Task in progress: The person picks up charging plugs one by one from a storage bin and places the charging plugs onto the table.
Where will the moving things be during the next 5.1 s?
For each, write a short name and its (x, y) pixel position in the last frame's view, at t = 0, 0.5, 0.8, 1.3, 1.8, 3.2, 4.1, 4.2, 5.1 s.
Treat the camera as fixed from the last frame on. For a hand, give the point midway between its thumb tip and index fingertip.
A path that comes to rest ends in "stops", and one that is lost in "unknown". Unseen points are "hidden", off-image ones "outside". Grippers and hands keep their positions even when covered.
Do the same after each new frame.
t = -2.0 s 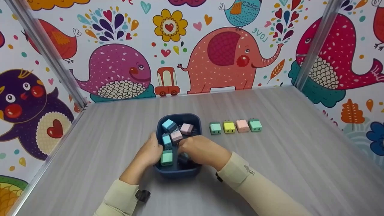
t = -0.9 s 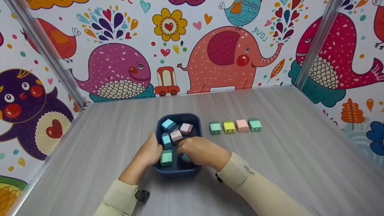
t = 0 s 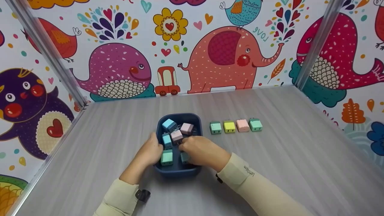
blue charging plug: (185, 157) (184, 157) (184, 155) (188, 149) (197, 138) (242, 110) (268, 112) (268, 113) (269, 123)
right hand: (183, 158) (183, 158) (183, 156) (185, 152) (193, 143) (239, 114) (264, 115) (265, 116) (266, 125)

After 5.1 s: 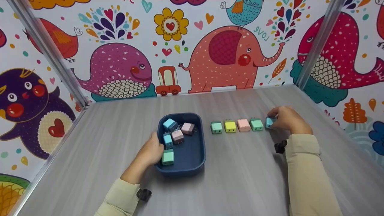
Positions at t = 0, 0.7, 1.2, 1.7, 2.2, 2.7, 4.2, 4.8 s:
right hand: (267, 125) (267, 126) (266, 125) (267, 125) (265, 125) (265, 125) (252, 114) (224, 118)

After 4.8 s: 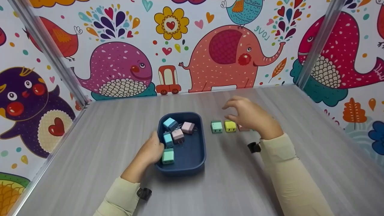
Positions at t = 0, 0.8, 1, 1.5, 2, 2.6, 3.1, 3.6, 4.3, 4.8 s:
pale pink charging plug: (178, 136) (178, 136) (178, 136) (178, 136) (178, 136) (179, 138) (182, 142) (183, 145) (185, 147) (187, 150)
right hand: (224, 118) (200, 128) (195, 133) (181, 142) (178, 146) (179, 146) stops

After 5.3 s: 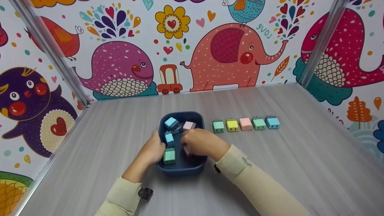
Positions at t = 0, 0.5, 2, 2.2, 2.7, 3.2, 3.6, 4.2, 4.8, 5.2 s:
pale pink charging plug: (187, 151) (187, 151) (202, 130) (208, 126) (217, 127) (220, 134) (221, 139) stops
right hand: (184, 150) (184, 151) (200, 133) (204, 131) (214, 131) (216, 138) (217, 141) stops

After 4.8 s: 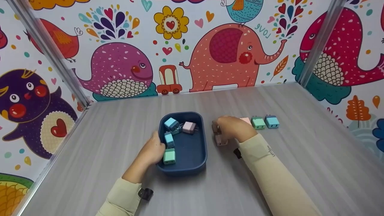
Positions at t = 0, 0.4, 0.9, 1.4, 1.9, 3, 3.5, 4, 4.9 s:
right hand: (218, 142) (219, 143) (220, 143) (220, 143) (222, 136) (210, 132) (190, 147) (174, 154) (175, 159)

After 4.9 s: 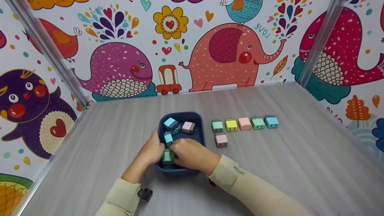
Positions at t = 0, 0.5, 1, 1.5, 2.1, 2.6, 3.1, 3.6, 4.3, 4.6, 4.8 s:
green charging plug: (168, 157) (178, 157) (180, 157) (182, 157) (190, 145) (206, 133) (222, 133) (235, 131) (235, 138) stops
right hand: (174, 159) (181, 157) (180, 158) (181, 159) (187, 148) (202, 137) (219, 136) (233, 135) (233, 140) stops

